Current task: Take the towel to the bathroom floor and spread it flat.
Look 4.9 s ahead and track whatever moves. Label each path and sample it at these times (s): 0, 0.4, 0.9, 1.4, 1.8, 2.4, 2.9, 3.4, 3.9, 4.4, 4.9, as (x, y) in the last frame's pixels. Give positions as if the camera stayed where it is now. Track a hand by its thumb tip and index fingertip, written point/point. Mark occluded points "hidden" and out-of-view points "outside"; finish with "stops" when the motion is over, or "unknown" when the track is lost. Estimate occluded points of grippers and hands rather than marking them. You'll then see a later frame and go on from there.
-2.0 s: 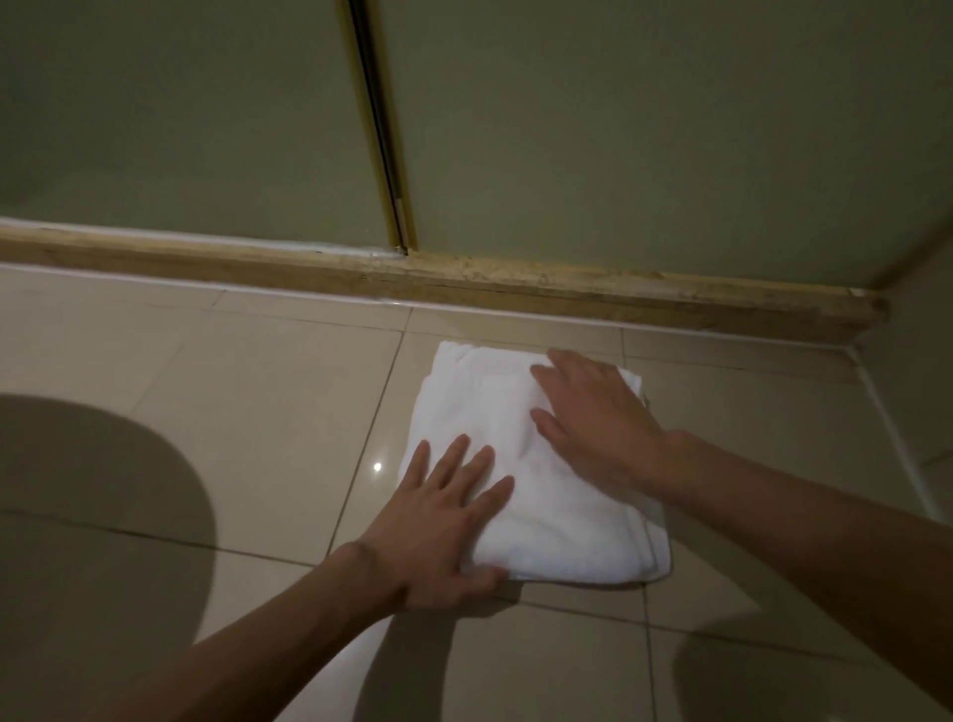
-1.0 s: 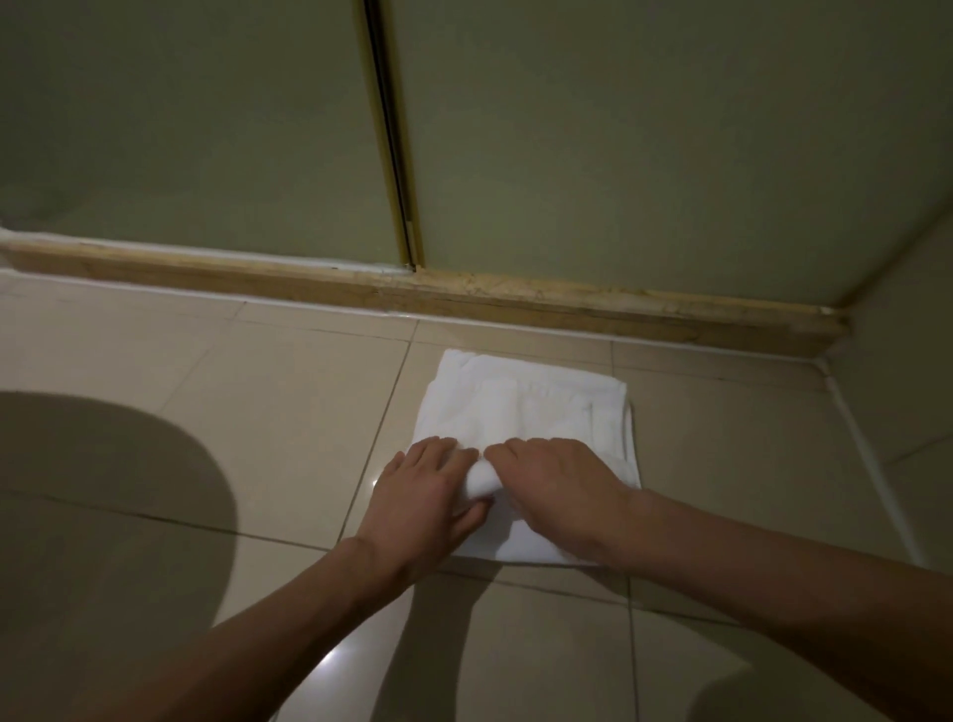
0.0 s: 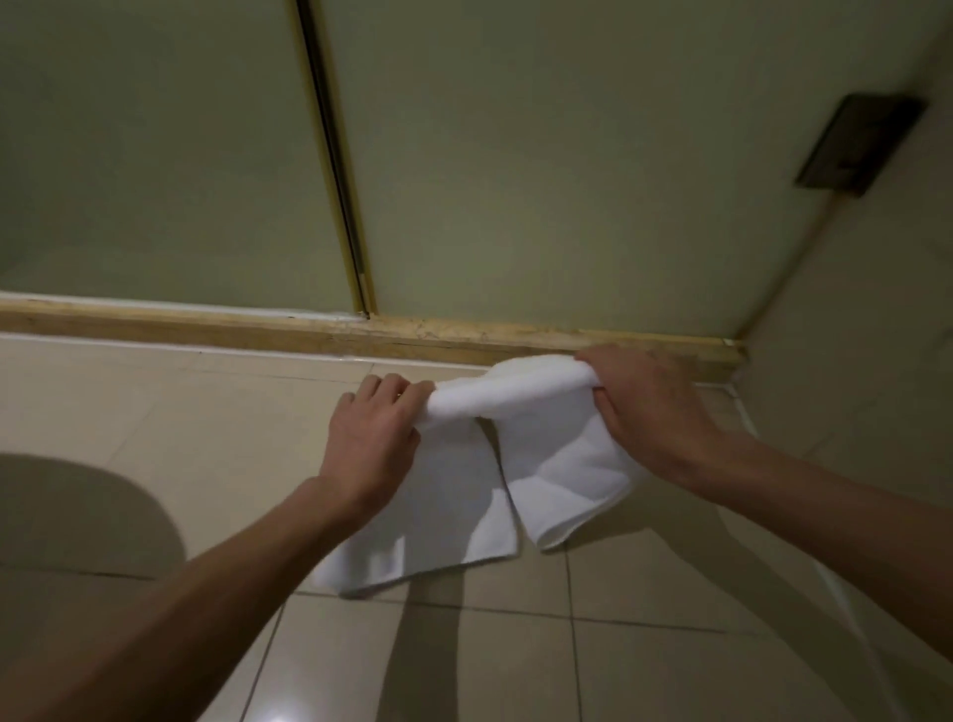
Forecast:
white towel: (491, 417) (490, 425) (521, 508) (481, 529) (443, 564) (467, 557) (458, 554) (462, 556) (462, 558) (445, 561) (432, 563)
left hand: (402, 434)/(422, 394) (446, 449)/(450, 445) (505, 530)/(508, 508) (438, 494)/(438, 496) (364, 503)/(357, 512) (428, 480)/(413, 431) (390, 501)/(371, 455) (438, 523)/(421, 472) (415, 518)/(415, 484) (441, 485)/(440, 498) (328, 507)/(345, 526)
right hand: (605, 390)/(579, 362) (618, 357)/(583, 318) (532, 355)/(517, 330) (420, 412)/(397, 385) (395, 486)/(339, 461) (503, 532)/(493, 481) (540, 546)/(530, 497) (531, 519)/(536, 474) (518, 500)/(526, 498) (447, 533)/(447, 528) (512, 546)/(529, 539)

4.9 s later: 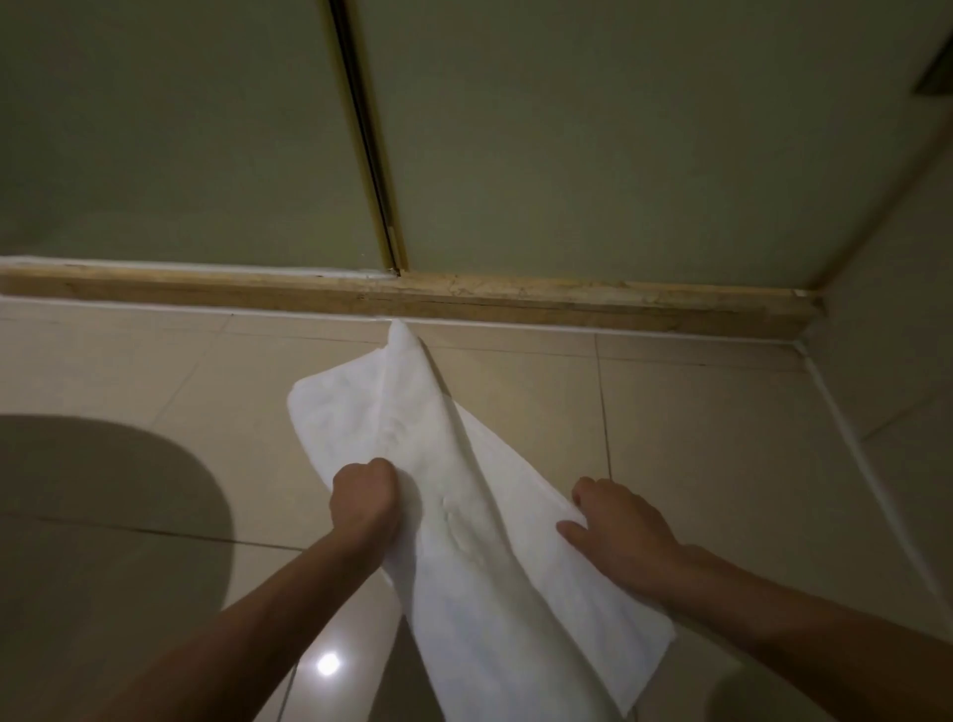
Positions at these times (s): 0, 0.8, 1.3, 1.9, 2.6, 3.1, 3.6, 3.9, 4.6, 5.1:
white towel: (474, 529) (487, 530) (498, 528) (546, 499) (549, 504) (544, 509) (540, 510) (544, 520) (547, 521) (557, 529)
left hand: (367, 471)/(384, 491) (525, 546)/(518, 475) (515, 520)/(480, 493) (506, 492)/(466, 478) (481, 420)/(477, 419) (463, 370)/(427, 358) (404, 386)/(379, 373) (389, 410)/(359, 397) (490, 465)/(475, 408) (531, 436)/(515, 440)
right hand: (557, 513)/(575, 506) (537, 515)/(554, 508) (576, 477)/(584, 486) (663, 448)/(670, 459) (593, 444)/(604, 423) (489, 450)/(478, 398) (536, 440)/(541, 399) (597, 445)/(615, 407) (570, 438)/(578, 427) (559, 503)/(582, 516)

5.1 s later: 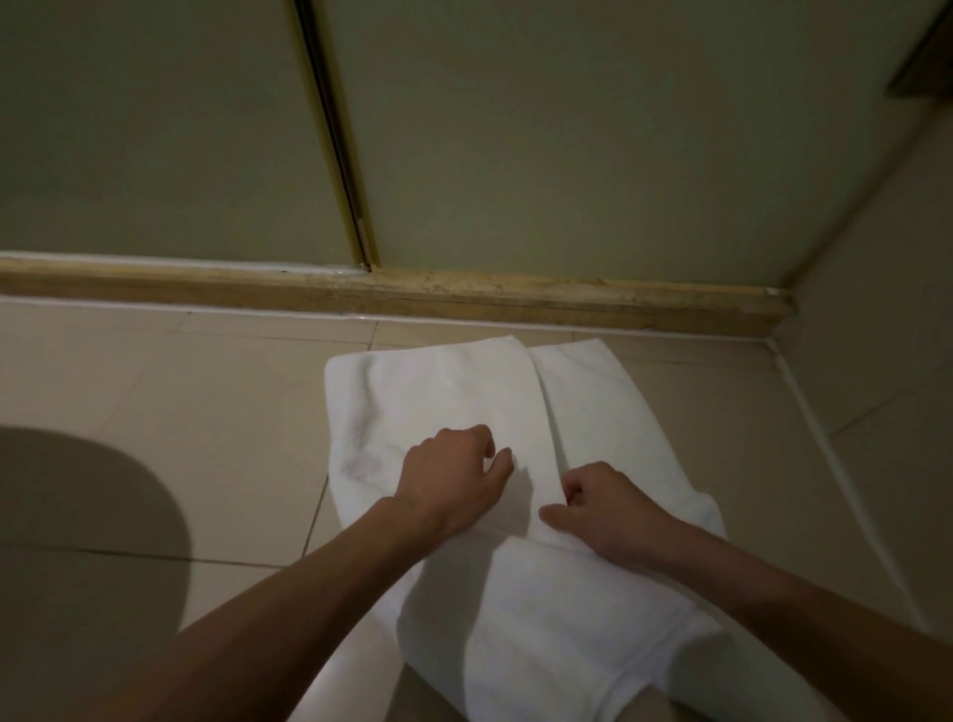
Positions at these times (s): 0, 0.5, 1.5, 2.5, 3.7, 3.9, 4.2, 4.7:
white towel: (536, 536) (550, 544) (456, 585) (347, 568) (426, 574) (446, 568) (464, 558) (480, 495)
left hand: (509, 440)/(492, 444) (459, 471)/(446, 444) (167, 543)/(178, 522) (71, 596)/(26, 557) (253, 552)/(222, 500) (279, 536)/(252, 483) (300, 515)/(273, 463) (348, 454)/(328, 407)
right hand: (538, 508)/(561, 521) (455, 533)/(455, 537) outside (77, 701)/(48, 713) (454, 457)/(457, 410) (481, 455)/(484, 409) (498, 447)/(503, 404) (532, 414)/(536, 373)

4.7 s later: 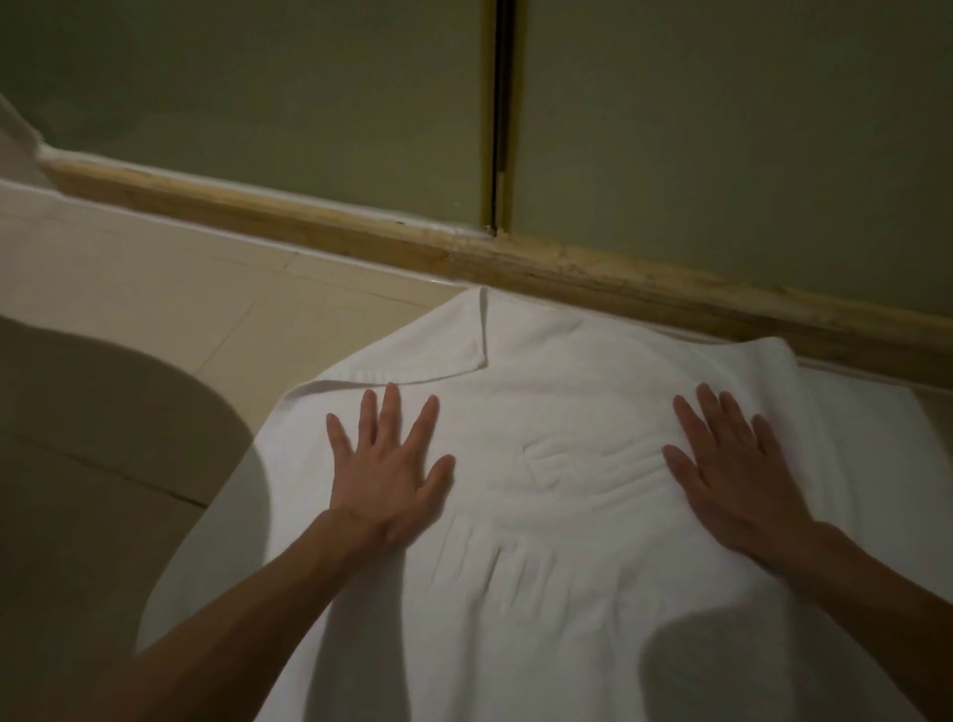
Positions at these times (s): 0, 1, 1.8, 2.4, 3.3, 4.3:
white towel: (596, 536) (542, 486) (516, 455) (519, 464) (573, 538) (559, 561)
left hand: (450, 454)/(431, 391) (419, 400)/(407, 352) (372, 380)/(353, 332) (366, 386)/(345, 336) (332, 525)/(304, 469) (240, 643)/(204, 565)
right hand: (674, 448)/(681, 395) (453, 386)/(451, 337) (381, 338)/(388, 299) (369, 343)/(376, 299) (353, 500)/(344, 449) (267, 661)/(283, 562)

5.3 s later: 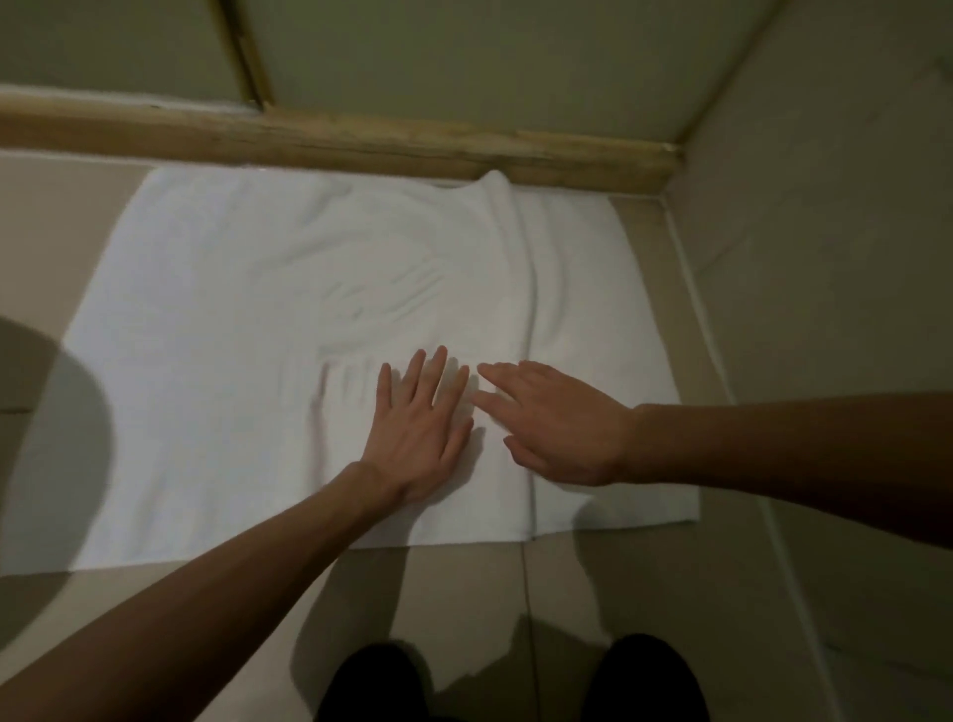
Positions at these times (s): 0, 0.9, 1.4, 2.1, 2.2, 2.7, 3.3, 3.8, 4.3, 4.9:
white towel: (372, 357) (500, 342) (509, 336) (508, 335) (501, 333) (497, 328) (524, 305) (527, 304) (527, 296) (482, 322)
left hand: (472, 412)/(463, 359) (649, 441)/(635, 385) (686, 439)/(673, 390) (691, 407)/(685, 358) (683, 377)/(675, 329) (639, 268)/(626, 235) (661, 263)/(654, 228) (658, 248)/(655, 217) (655, 246)/(657, 214) (629, 265)/(629, 233)
right hand: (503, 435)/(470, 383) (629, 451)/(642, 397) (664, 449)/(680, 397) (673, 434)/(696, 396) (675, 413)/(699, 375) (637, 304)/(656, 271) (648, 286)/(663, 262) (624, 291)/(649, 259) (617, 293)/(643, 263) (630, 299)/(645, 272)

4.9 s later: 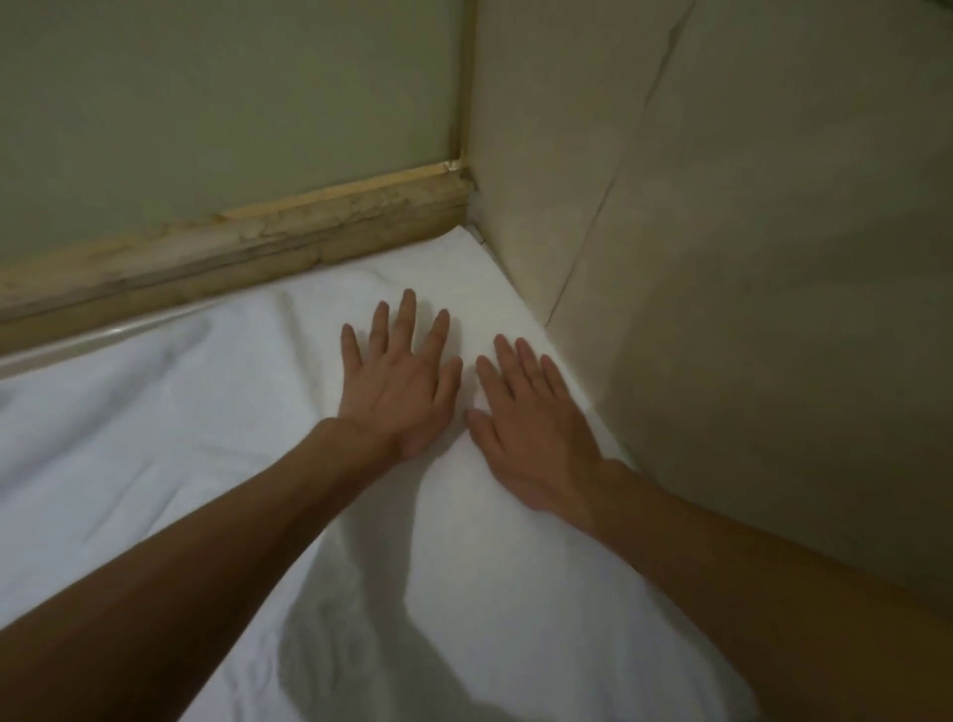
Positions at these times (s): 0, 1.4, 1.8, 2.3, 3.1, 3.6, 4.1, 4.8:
white towel: (238, 551) (102, 682) (80, 703) (84, 701) (164, 616) (173, 578) (166, 568) (190, 558)
left hand: (453, 355)/(441, 303) (428, 661)/(394, 546) (394, 693)/(369, 584) (391, 708)/(362, 588) (367, 401)/(345, 342) (352, 373)/(333, 319) (268, 395)/(241, 336) (307, 339)/(292, 289)
right hand: (471, 405)/(483, 350) (503, 662)/(519, 546) (393, 661)/(395, 559) (386, 683)/(400, 562) (393, 409)/(394, 354) (362, 371)/(361, 320) (362, 371)/(359, 317) (326, 361)/(334, 308)

